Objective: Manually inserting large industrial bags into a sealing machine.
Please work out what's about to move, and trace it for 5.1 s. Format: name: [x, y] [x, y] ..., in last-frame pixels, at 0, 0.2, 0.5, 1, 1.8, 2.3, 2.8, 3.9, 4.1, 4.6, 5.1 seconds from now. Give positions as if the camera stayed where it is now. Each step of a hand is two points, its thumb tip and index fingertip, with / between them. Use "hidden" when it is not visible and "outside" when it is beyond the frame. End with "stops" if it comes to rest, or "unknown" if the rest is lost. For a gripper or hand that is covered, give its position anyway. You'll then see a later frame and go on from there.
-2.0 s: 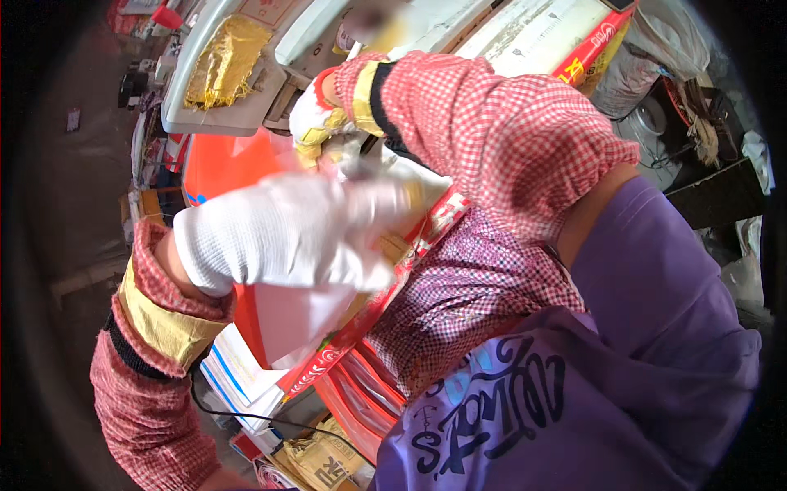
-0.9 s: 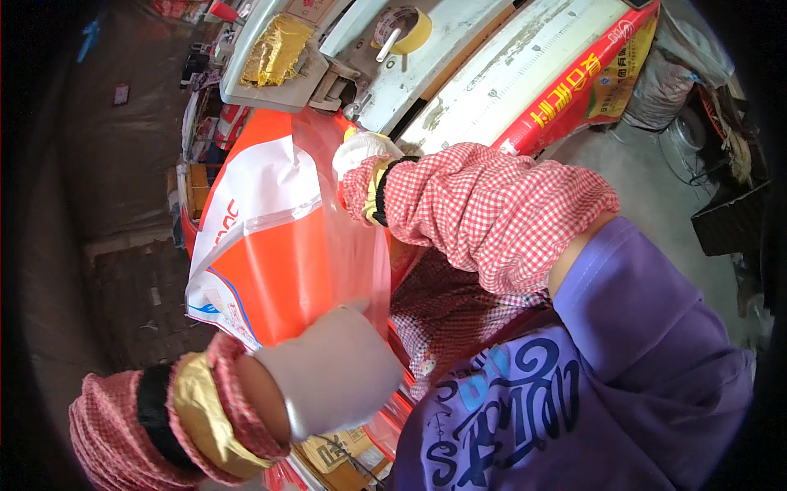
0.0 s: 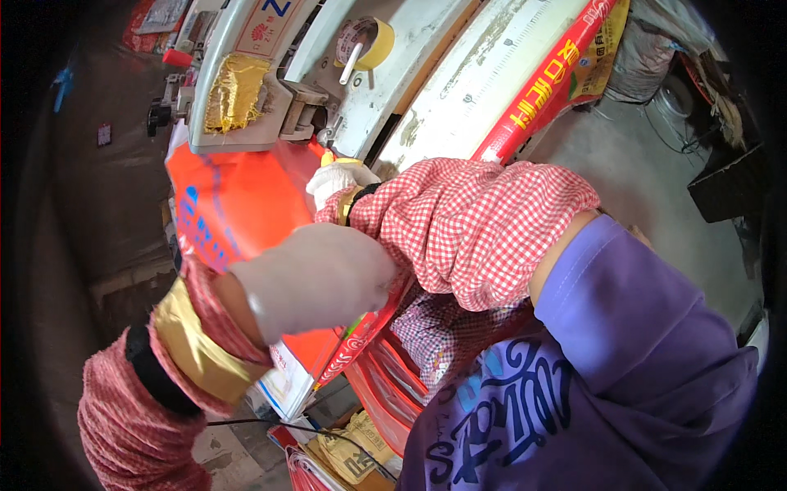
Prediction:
orange and white lined bag: [246, 209] [288, 209] [243, 245] [221, 213] [179, 336] [225, 317] [267, 365] [282, 366] [284, 369] [315, 460] [397, 404]
left hand: [372, 300]/[365, 287] [289, 267]/[299, 230] [303, 351]/[297, 344] [355, 207]/[347, 211] [135, 345]/[120, 338] [298, 325]/[276, 313] [291, 386]/[291, 377] [354, 384]/[354, 372] [351, 382]/[352, 382] outside/[372, 487] [489, 404]/[497, 402]
right hand: [333, 156]/[346, 167] [350, 181]/[346, 199] [431, 169]/[439, 173] [341, 173]/[339, 171] [286, 287]/[292, 271] [323, 246]/[301, 237] [333, 393]/[331, 383] [307, 216]/[287, 221] [316, 214]/[298, 214] [315, 355]/[312, 351] [406, 320]/[404, 317]

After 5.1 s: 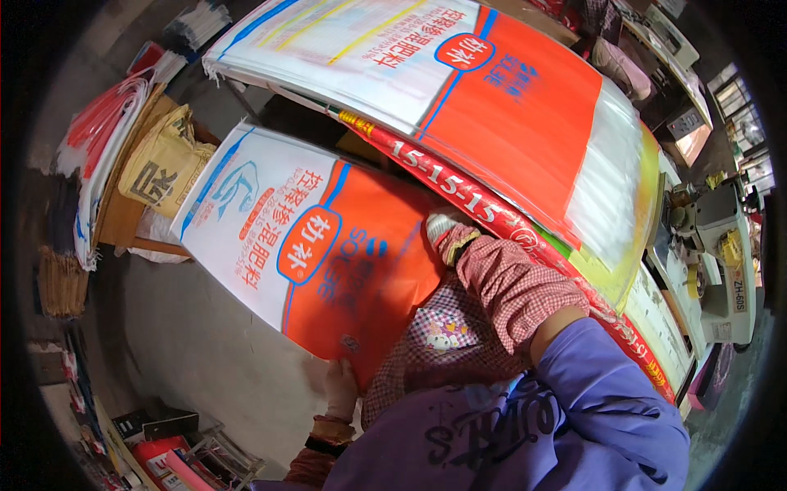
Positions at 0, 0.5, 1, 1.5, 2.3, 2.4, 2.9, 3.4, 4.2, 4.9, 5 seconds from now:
orange and white lined bag: [314, 245] [323, 234] [416, 326] stops
orange and white lined bag: [455, 61] [455, 61] [455, 61] [466, 59] [477, 67] [477, 62] [483, 87] [480, 107] [448, 128] [520, 141] [538, 150]
left hand: [348, 362]/[348, 367] [409, 281]/[388, 284] [578, 194]/[574, 187] [581, 153]/[573, 143] [601, 162]/[594, 154] [605, 148]/[591, 141] [596, 53]/[589, 53] [517, 286]/[518, 279] [629, 125]/[630, 122] [719, 80]/[710, 65] [719, 90]/[707, 70]
right hand: [416, 224]/[417, 219] [425, 246]/[428, 237] [504, 293]/[491, 282] [619, 223]/[606, 218] [605, 155]/[609, 162] [598, 150]/[601, 154] [601, 154]/[600, 140] [607, 119]/[597, 118] [573, 152]/[540, 158] [542, 332]/[538, 324] [594, 334]/[592, 326]

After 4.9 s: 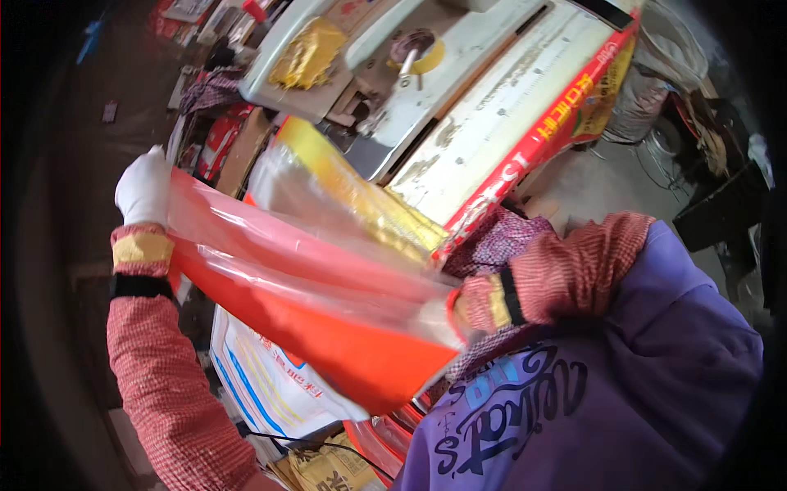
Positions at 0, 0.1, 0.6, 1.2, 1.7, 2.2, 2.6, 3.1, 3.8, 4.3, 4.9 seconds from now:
orange and white lined bag: [301, 319] [303, 316] [315, 316] [358, 308] [379, 267] [373, 252] [299, 213] [311, 160] [310, 223] [283, 182] [310, 231]
left hand: [156, 158]/[155, 162] [164, 156]/[161, 163] [188, 145]/[183, 152] [290, 128]/[285, 136] [331, 143]/[332, 138] [327, 142]/[324, 142] [260, 110]/[255, 108] [399, 245]/[392, 247] [458, 352]/[455, 334] [375, 320]/[346, 295] [397, 385]/[388, 384]
right hand: [439, 340]/[438, 334] [465, 268]/[464, 259] [372, 255]/[363, 231] [394, 272]/[383, 266] [514, 240]/[502, 223] [509, 242]/[498, 225] [367, 161]/[372, 159] [363, 160]/[366, 151] [411, 227]/[406, 209] [357, 184]/[362, 185] [342, 184]/[349, 185]

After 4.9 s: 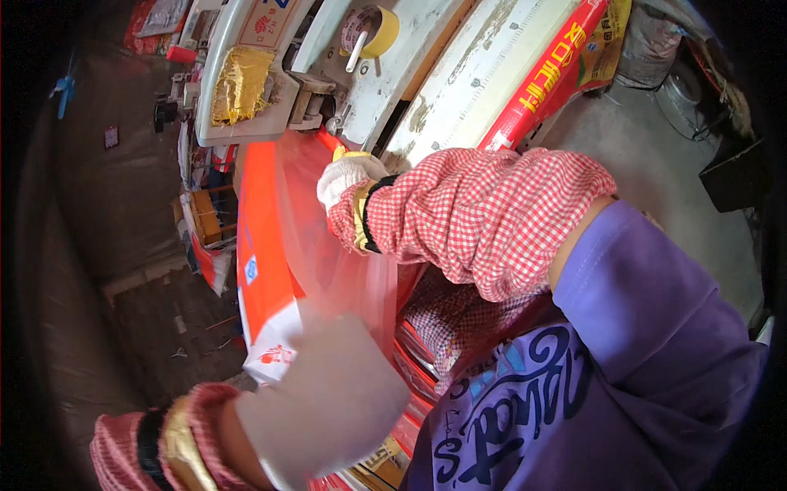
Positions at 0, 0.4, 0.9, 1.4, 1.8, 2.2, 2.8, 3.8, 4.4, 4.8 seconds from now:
orange and white lined bag: [295, 245] [258, 201] [259, 249] [209, 225] [177, 293] [212, 322] [271, 357] [287, 372] [305, 375] [308, 429]
left hand: [365, 396]/[361, 392] [398, 294]/[398, 275] [417, 365]/[419, 357] [302, 163]/[301, 165] [182, 345]/[169, 340] [282, 327]/[263, 316] [259, 332]/[258, 323] [291, 276]/[276, 264] [398, 409]/[403, 383] [327, 464]/[323, 458]
right hand: [326, 184]/[333, 182] [330, 180]/[335, 175] [359, 182]/[365, 175] [328, 192]/[316, 168] [315, 225]/[317, 217] [271, 232]/[261, 236] [274, 230]/[268, 213] [320, 269]/[316, 269] [378, 217]/[351, 204] [321, 291]/[307, 285]

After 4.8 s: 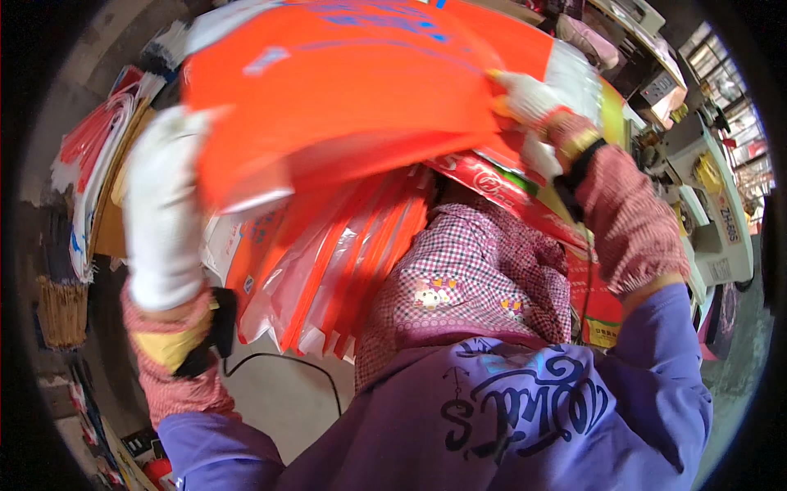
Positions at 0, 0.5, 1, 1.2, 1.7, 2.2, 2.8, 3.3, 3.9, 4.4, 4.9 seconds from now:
orange and white lined bag: [344, 80] [266, 237] [310, 214] [311, 212] [303, 209] [353, 241] stops
orange and white lined bag: [516, 49] [516, 49] [516, 49] [516, 49] [516, 49] [516, 49] [479, 48] [449, 45] [460, 51] [439, 58] [419, 90]
left hand: [204, 142]/[210, 123] [307, 350]/[311, 345] [319, 336]/[324, 337] [317, 337]/[317, 340] [317, 342]/[317, 341] [470, 177]/[462, 180] [548, 136]/[553, 131] [555, 96]/[545, 107] [520, 3]/[519, 6] [557, 159]/[552, 153] [558, 56]/[568, 59]
right hand: [496, 107]/[487, 83] [370, 184]/[383, 188] [415, 190]/[420, 195] [417, 220]/[416, 226] [396, 191]/[379, 201] [430, 231]/[421, 229] [596, 130]/[579, 147] [549, 133]/[548, 137] [589, 124]/[589, 114] [528, 63]/[529, 56] [504, 85]/[485, 83]

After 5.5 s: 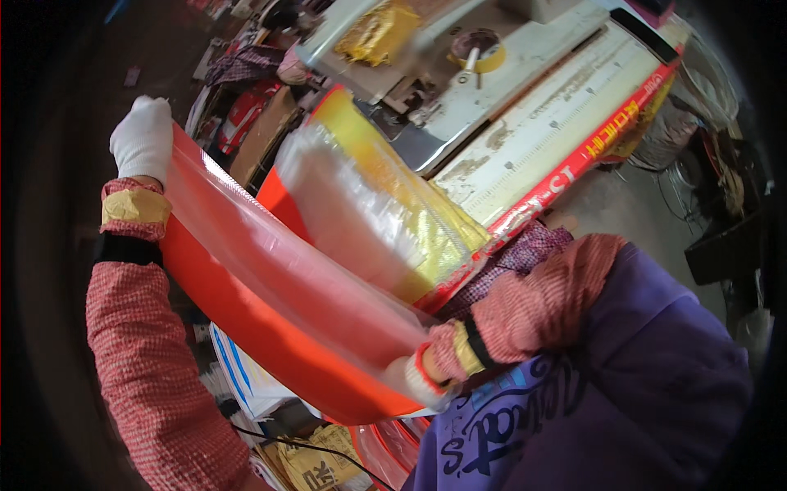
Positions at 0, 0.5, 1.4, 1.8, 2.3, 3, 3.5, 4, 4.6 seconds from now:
orange and white lined bag: [283, 313] [305, 300] [339, 315] [386, 293] [386, 297] [334, 240] [300, 219] [313, 223] [299, 242]
left hand: [155, 115]/[154, 116] [219, 99]/[214, 104] [293, 103]/[288, 108] [355, 123]/[360, 113] [373, 142]/[377, 138] [380, 129]/[380, 110] [365, 357]/[333, 347] [499, 379]/[489, 368] [450, 407]/[442, 406]
right hand: [407, 406]/[396, 401] [421, 220]/[430, 155] [386, 276]/[381, 269] [529, 260]/[514, 244] [547, 281]/[542, 265] [407, 160]/[413, 159] [415, 162]/[406, 153] [434, 210]/[437, 204] [365, 183]/[370, 180]

